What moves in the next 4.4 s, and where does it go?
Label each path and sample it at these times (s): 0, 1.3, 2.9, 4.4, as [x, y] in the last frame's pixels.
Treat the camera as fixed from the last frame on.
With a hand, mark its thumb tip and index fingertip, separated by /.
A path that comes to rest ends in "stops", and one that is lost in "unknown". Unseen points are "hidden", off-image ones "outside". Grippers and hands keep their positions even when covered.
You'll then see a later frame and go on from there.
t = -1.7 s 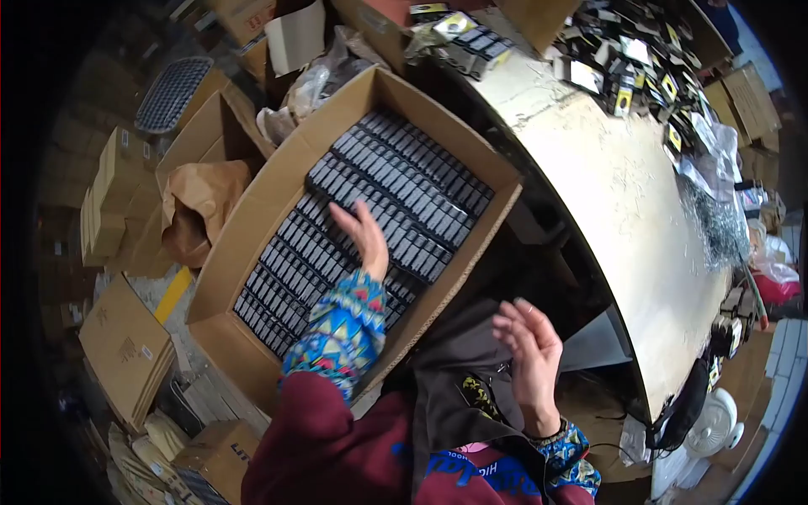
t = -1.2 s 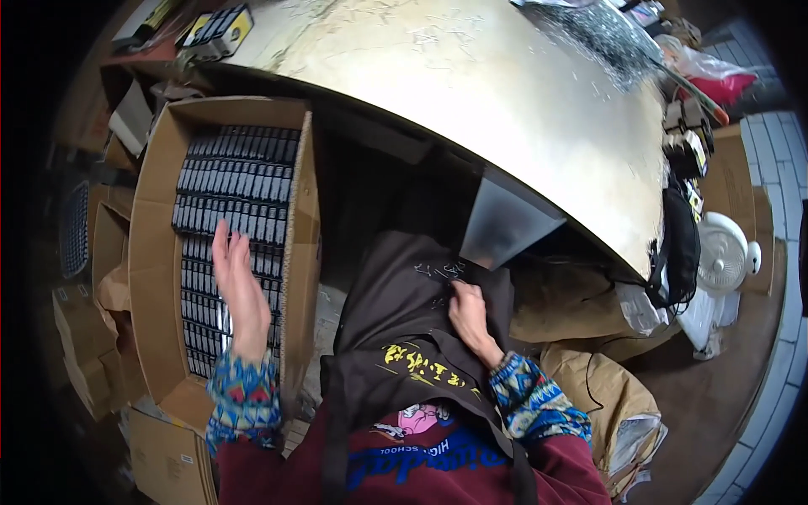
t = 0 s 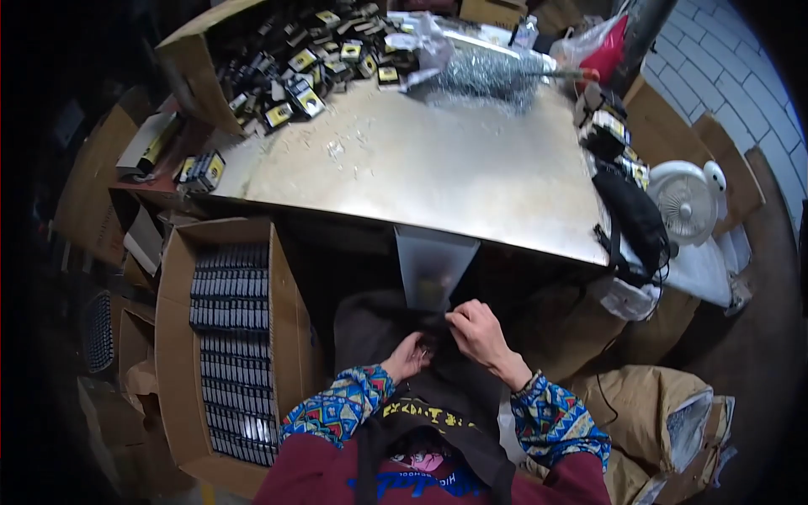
orange-handled rod covered in metal pins: [502, 76] [507, 85] [520, 16] [482, 20]
white cloth: [429, 50] [432, 68] outside outside
left hand: [421, 332]/[432, 337] [442, 83]/[432, 73] outside outside
right hand: [452, 326]/[449, 317] [569, 93]/[571, 93] outside outside

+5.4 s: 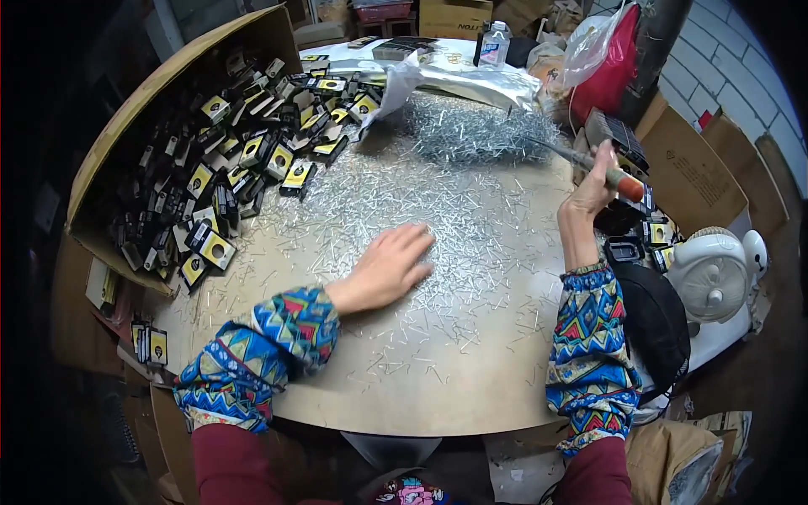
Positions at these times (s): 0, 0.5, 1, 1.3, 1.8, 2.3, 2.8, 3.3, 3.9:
large cardboard carton of jumbled small boxes: [189, 139] [189, 139] [175, 156] [172, 169] stops
small black and yellow box: hidden hidden hidden [275, 285] [275, 285] [283, 284] [291, 318] [335, 454] [397, 474]
small black and yellow box: hidden hidden hidden [190, 263] [209, 341] stops
left hand: [419, 262]/[421, 227] [252, 260]/[215, 243] [144, 255]/[147, 263] [197, 277]/[181, 275] [266, 350]/[241, 326] [284, 301]/[284, 265] [308, 340]/[286, 299] [311, 438]/[321, 424] [395, 460]/[396, 450]
right hand: [599, 155]/[595, 160] [464, 284]/[461, 257] [457, 325]/[451, 307] [421, 366]/[405, 348] [425, 404]/[409, 388] [430, 377]/[422, 357] [415, 346]/[411, 322] [399, 364]/[399, 339] [407, 370]/[403, 346]

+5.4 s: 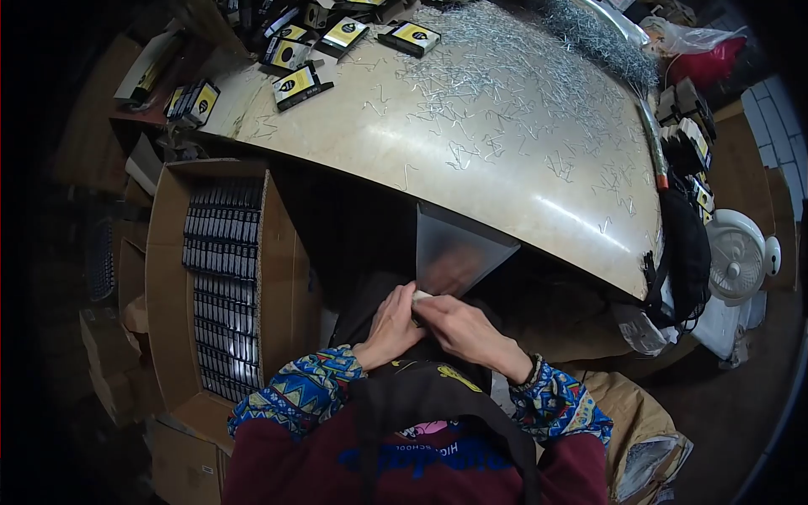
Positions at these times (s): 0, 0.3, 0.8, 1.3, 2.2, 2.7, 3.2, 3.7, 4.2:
small black and yellow box: [419, 307] [422, 304] [416, 270] [430, 271] [431, 271] [436, 272] [448, 256] [446, 259] [452, 256]
left hand: [427, 327]/[414, 280] [423, 322]/[418, 266] [441, 293]/[412, 244] [450, 297]/[426, 246] [442, 280]/[428, 238] [441, 278]/[429, 246] [461, 259]/[442, 231] [452, 271]/[437, 232] [447, 272]/[437, 232]
right hand: [434, 320]/[421, 301] [441, 293]/[439, 281] [465, 275]/[469, 263] [470, 267]/[481, 225] [448, 275]/[454, 255] [447, 272]/[451, 258] [459, 261]/[462, 247] [464, 259]/[457, 246] [462, 248]/[460, 240]

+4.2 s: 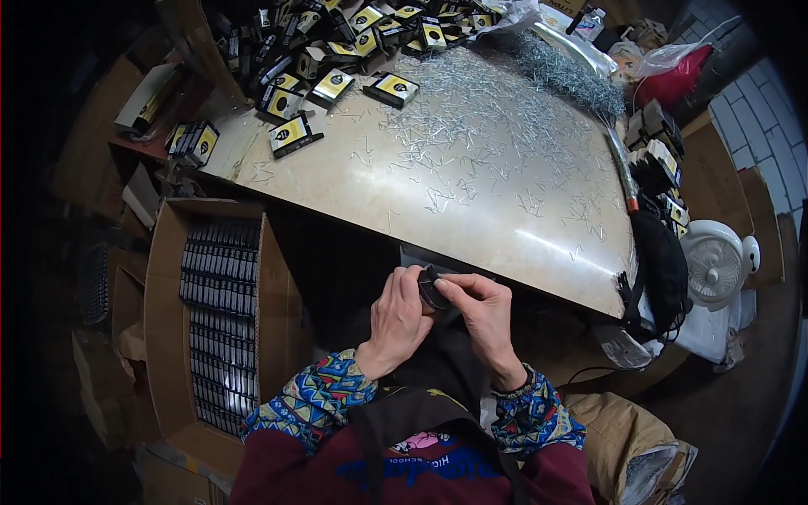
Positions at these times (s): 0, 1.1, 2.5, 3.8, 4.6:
small black and yellow box: [432, 290] [476, 235] [449, 271] [209, 142] [209, 142]
small black and yellow box: [292, 136] [292, 136] [292, 136] [334, 167] [408, 351]
left hand: [430, 306]/[418, 269] [457, 279]/[433, 225] [459, 284]/[443, 229] [339, 196]/[329, 159] [411, 334]/[413, 328]
right hand: [442, 283]/[439, 276] [493, 248]/[495, 228] [465, 272]/[461, 252] [501, 194]/[506, 176] [417, 234]/[425, 205]

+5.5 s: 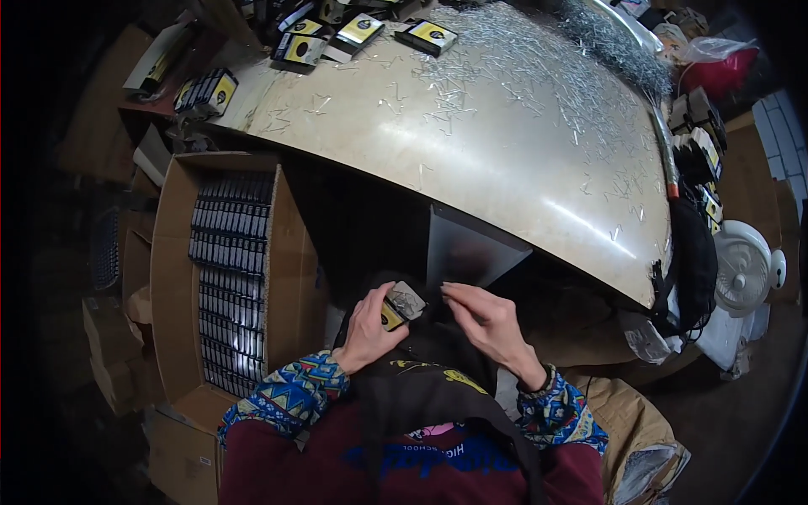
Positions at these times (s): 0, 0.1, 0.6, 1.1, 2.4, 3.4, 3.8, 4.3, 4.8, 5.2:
small black and yellow box: [398, 308] [403, 304] [423, 276] [439, 270] [562, 182] [226, 98] stops
small black and yellow box: [300, 50] [300, 50] [300, 50] [300, 50] [300, 50] [312, 76] [367, 155] [421, 312] [431, 322] [422, 310]
left hand: [404, 327]/[394, 283] [408, 321]/[395, 273] [435, 296]/[415, 238] [452, 291]/[426, 230] [487, 222]/[468, 166] [322, 95]/[303, 55] [376, 191]/[375, 134] [424, 301]/[427, 287] [439, 315]/[435, 292] [428, 322]/[420, 285]
right hand: [453, 304]/[448, 288] [451, 308]/[448, 289] [456, 278]/[457, 265] [451, 286]/[453, 265] [587, 204]/[594, 186] [525, 141]/[529, 118] [573, 145]/[577, 130] [510, 153]/[517, 129] [484, 249]/[475, 217] [432, 320]/[425, 300]

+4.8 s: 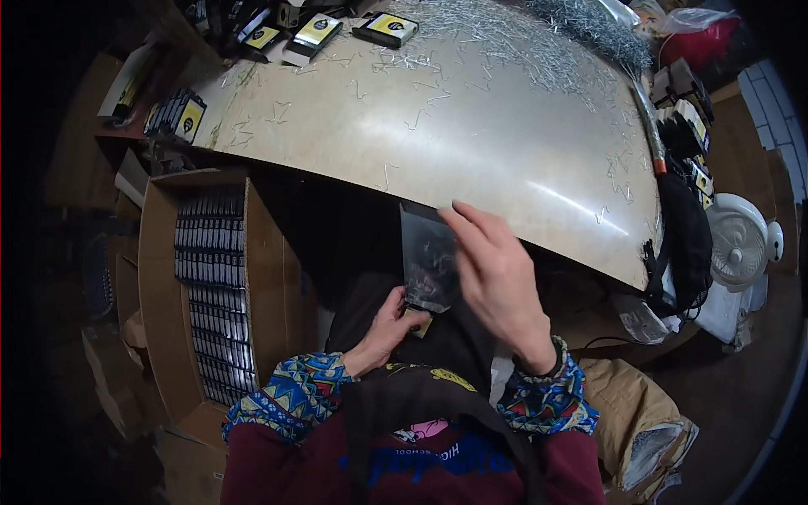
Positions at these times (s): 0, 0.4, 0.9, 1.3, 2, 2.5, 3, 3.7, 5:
small black and yellow box: [418, 322] [407, 311] [401, 288] [425, 277] [436, 247] [433, 245] [442, 238] [200, 122] [200, 122]
small black and yellow box: [388, 29] [388, 29] [388, 29] [388, 29] [388, 29] [388, 29] [388, 29] [388, 29] [390, 304]
left hand: [425, 314]/[420, 290] [415, 321]/[404, 285] [423, 309]/[396, 251] [442, 292]/[422, 232] [456, 264]/[423, 201] [450, 243]/[433, 202] [452, 247]/[434, 213] [344, 79]/[338, 41] [391, 289]/[394, 279]
right hand: [460, 246]/[446, 214] [417, 320]/[407, 301] [429, 283]/[436, 246] [436, 269]/[438, 253] [455, 259]/[455, 233] [452, 237]/[456, 221] [454, 247]/[457, 230] [469, 79]/[476, 59] [454, 154]/[460, 125]

